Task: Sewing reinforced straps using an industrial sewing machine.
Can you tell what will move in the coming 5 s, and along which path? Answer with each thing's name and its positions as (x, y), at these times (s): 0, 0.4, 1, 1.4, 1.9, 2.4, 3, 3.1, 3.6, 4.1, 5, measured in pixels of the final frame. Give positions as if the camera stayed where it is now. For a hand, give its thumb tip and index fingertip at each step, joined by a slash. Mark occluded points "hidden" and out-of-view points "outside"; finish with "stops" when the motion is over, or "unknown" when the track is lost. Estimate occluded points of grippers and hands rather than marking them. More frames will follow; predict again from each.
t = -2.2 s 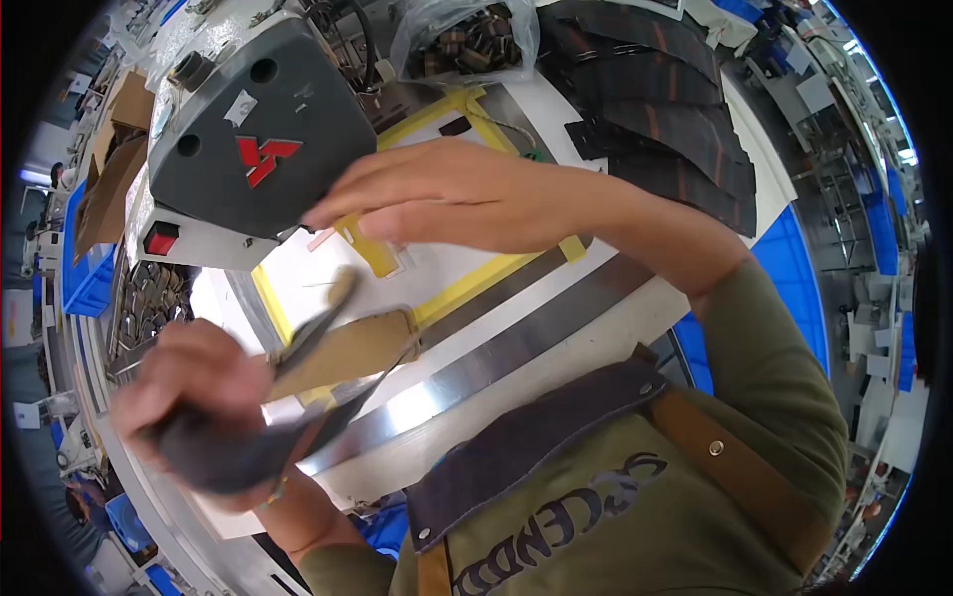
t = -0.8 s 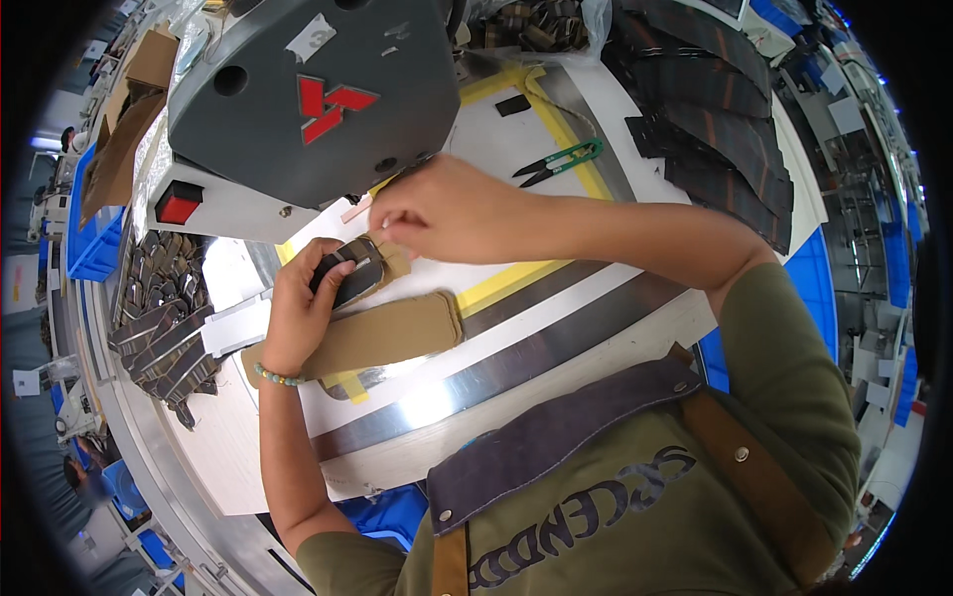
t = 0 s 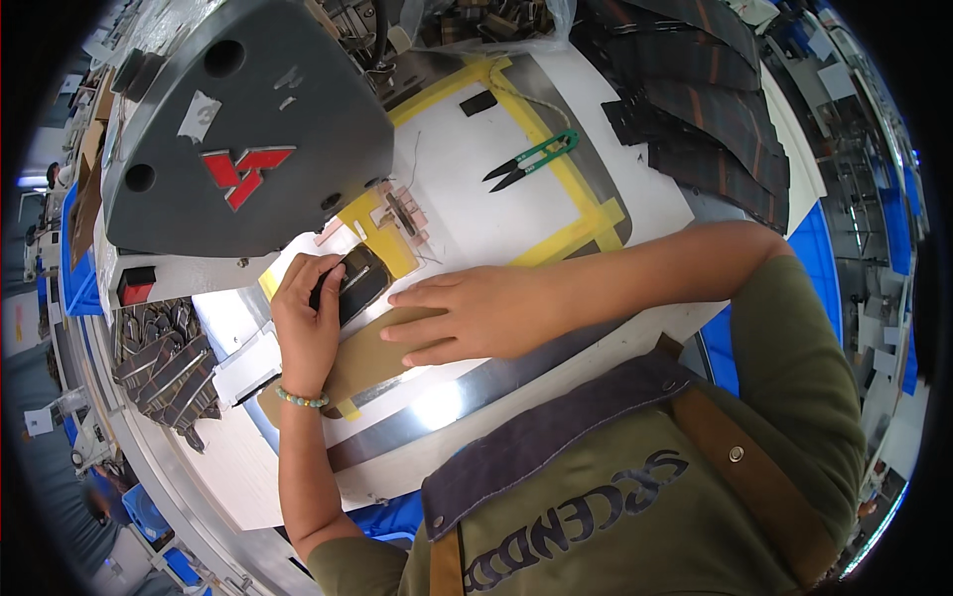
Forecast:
dark plaid zippered strap with white and tan lining: (274, 350) (265, 318) (263, 322) (264, 321) (299, 295) (292, 289) (314, 281) (318, 284) (322, 285) (282, 309) (286, 299)
left hand: (336, 270)/(334, 265) (344, 236)/(336, 230) (339, 235)/(327, 231) (341, 237)/(323, 231) (316, 281)/(289, 249) (287, 262)/(282, 256) (323, 257)/(322, 251) (324, 256)/(323, 251) (326, 250)/(322, 243) (360, 296)/(345, 257) (369, 299)/(347, 259)
right hand: (444, 355)/(407, 359) (434, 215)/(405, 187) (437, 195)/(427, 189) (446, 250)/(412, 234) (444, 246)/(413, 236) (445, 244)/(413, 234) (448, 227)/(417, 220) (449, 240)/(413, 231) (444, 242)/(415, 233) (448, 244)/(416, 233) (453, 249)/(427, 235)

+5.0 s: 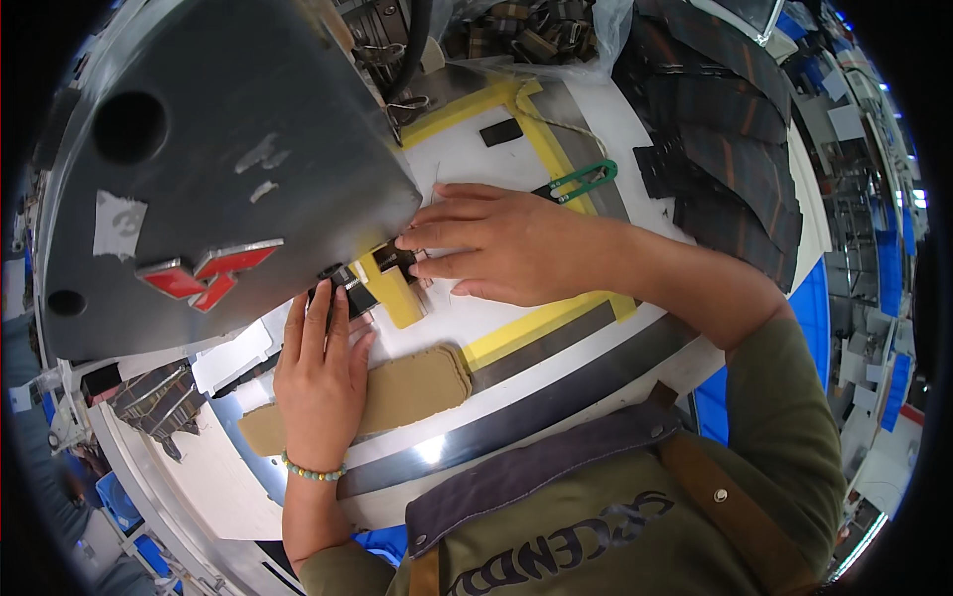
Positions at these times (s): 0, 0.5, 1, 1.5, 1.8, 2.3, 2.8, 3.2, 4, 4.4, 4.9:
dark plaid zippered strap with white and tan lining: (271, 337) (273, 337) (273, 339) (274, 341) (277, 338) (272, 343) (271, 344) (298, 325) (298, 325) (280, 340) (282, 330)
small dark folded fabric tab: hidden hidden hidden hidden hidden hidden hidden hidden (441, 367) (370, 326) (368, 324)
left hand: (360, 335)/(339, 292) (359, 335)/(337, 291) (357, 339)/(339, 294) (360, 339)/(339, 293) (360, 337)/(338, 293) (357, 337)/(338, 292) (356, 335)/(338, 292) (462, 568)/(448, 547) (443, 399)/(440, 378) (350, 340)/(350, 331) (352, 339)/(351, 330)
right hand: (456, 294)/(428, 275) (457, 294)/(425, 272) (458, 281)/(424, 244) (455, 294)/(418, 260) unknown

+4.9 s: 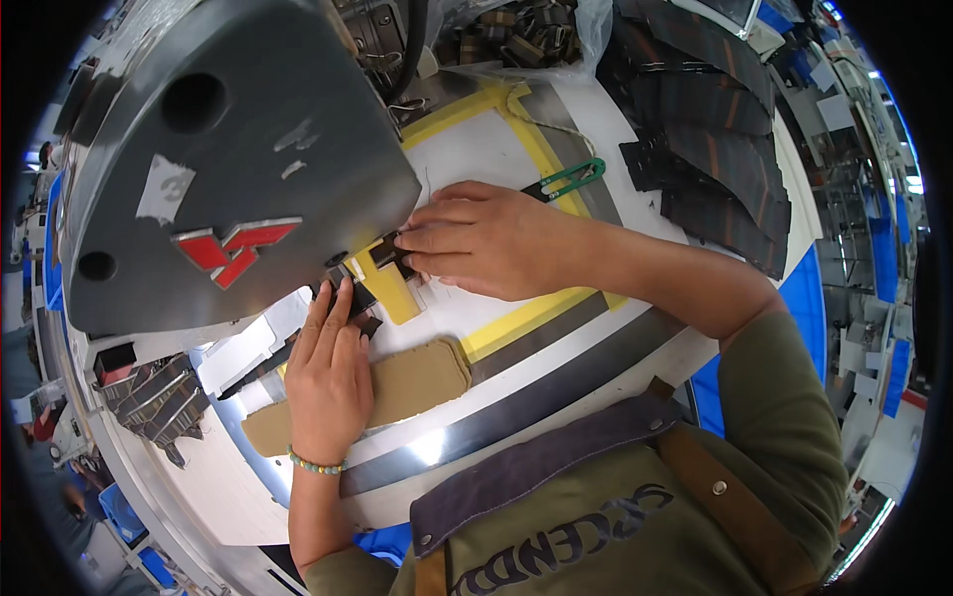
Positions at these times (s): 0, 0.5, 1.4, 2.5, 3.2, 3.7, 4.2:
small dark folded fabric tab: (368, 323) (361, 348) (379, 266) (381, 262) (391, 257) hidden hidden
left hand: (353, 339)/(352, 330) (346, 351)/(347, 339) (386, 330)/(373, 288) (403, 330)/(386, 268) (396, 321)/(382, 266) (395, 289)/(378, 233) (387, 282)/(369, 231)
right hand: (443, 280)/(417, 263) (451, 271)/(426, 252) (426, 262)/(411, 251) (442, 283)/(412, 262) (435, 256)/(404, 207) (427, 231)/(404, 189) (428, 226)/(402, 183)

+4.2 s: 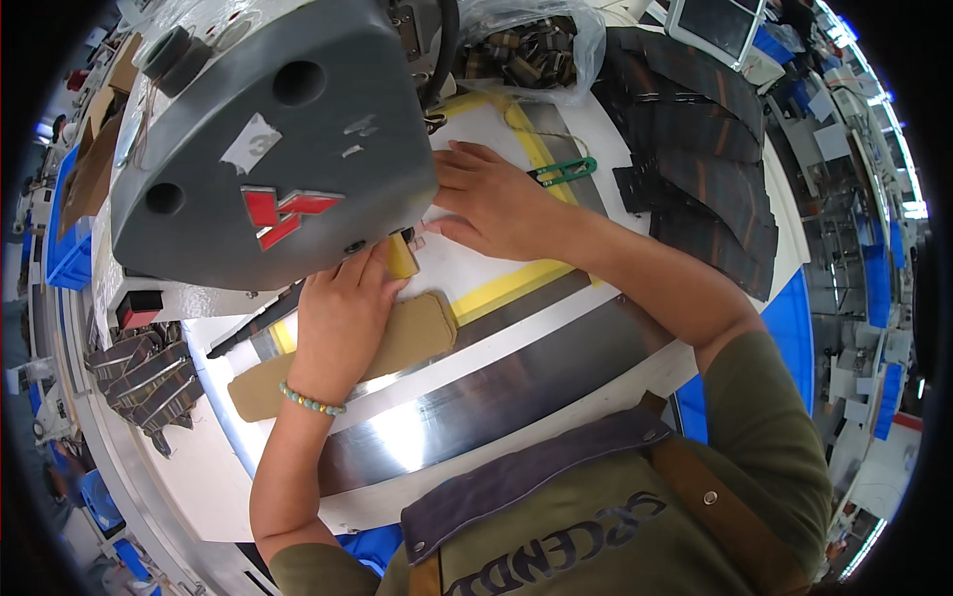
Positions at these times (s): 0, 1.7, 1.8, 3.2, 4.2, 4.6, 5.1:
dark plaid zippered strap with white and tan lining: (280, 302) (317, 328) (317, 328) (405, 324) (409, 321) (363, 314) (406, 314)
left hand: (392, 284)/(380, 234) (425, 391)/(425, 345) (425, 391)/(424, 343) (439, 313)/(409, 266) (413, 323)/(400, 274) (455, 347)/(474, 295) (390, 311)/(382, 262)
right hand: (434, 233)/(414, 192) (492, 265)/(490, 267) (490, 258)/(493, 258) (478, 252)/(432, 260) (480, 260)/(434, 267) (470, 261)/(431, 265) (466, 258)/(434, 263)

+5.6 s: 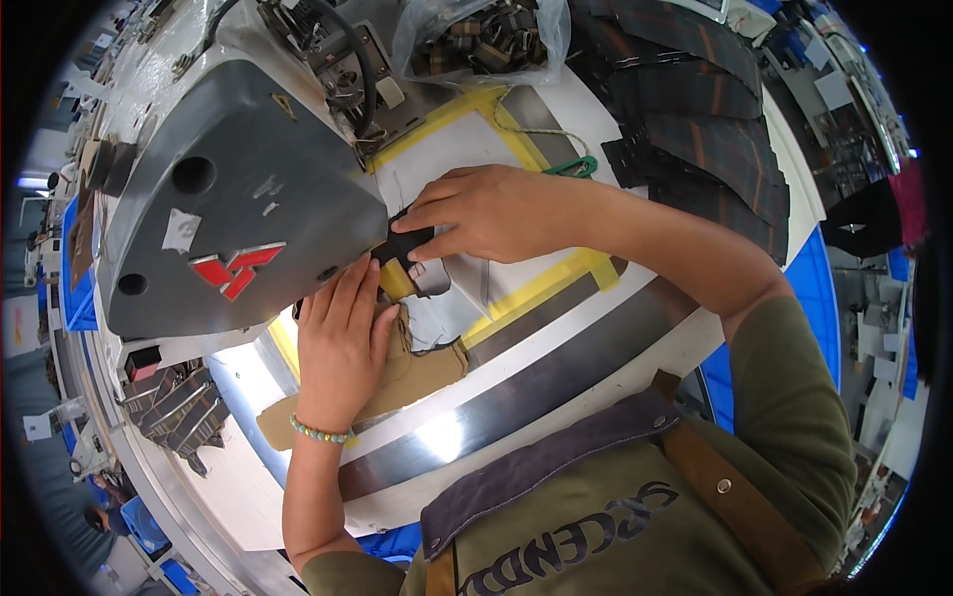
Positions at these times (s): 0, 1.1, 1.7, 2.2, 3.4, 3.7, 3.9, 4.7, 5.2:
dark plaid zippered strap with white and tan lining: (402, 313) (378, 296) (393, 326) (392, 320) (406, 312) (414, 311) (401, 320) (399, 313) (401, 308)
left hand: (391, 309)/(371, 264) (363, 268)/(344, 258) (375, 294)/(360, 264) (371, 264)/(369, 280) (397, 318)/(393, 266) (399, 315)/(401, 262) (382, 304)/(386, 266) (394, 310)/(367, 252) (398, 311)/(367, 249)
right hand: (454, 246)/(421, 258) (435, 216)/(410, 217) (455, 256)/(410, 268) (467, 248)/(419, 261) (458, 256)/(424, 266) (463, 253)/(418, 258) (458, 256)/(420, 256) stops

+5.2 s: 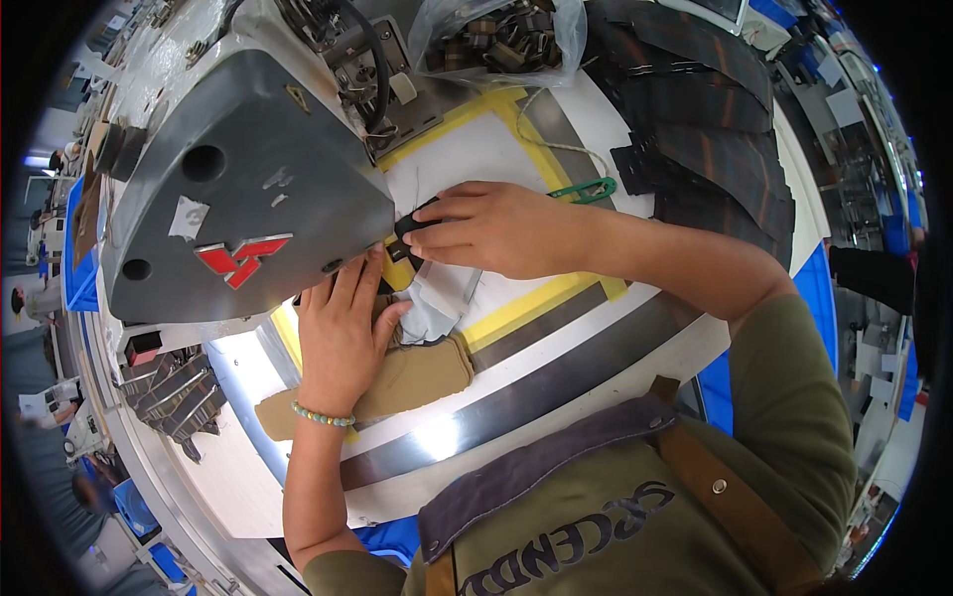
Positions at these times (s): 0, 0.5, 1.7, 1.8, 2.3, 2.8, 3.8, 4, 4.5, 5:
left hand: (402, 305)/(375, 242) (390, 292)/(362, 241) (412, 317)/(390, 285) (413, 316)/(390, 283) (408, 316)/(390, 287) (414, 316)/(389, 282) stops
right hand: (461, 257)/(426, 250) (451, 232)/(416, 230) (447, 229)/(408, 221) (446, 231)/(408, 223) (446, 230)/(414, 222) (447, 227)/(415, 218) (453, 230)/(420, 220) (456, 230)/(420, 221) (461, 233)/(422, 222) (464, 235)/(422, 222)

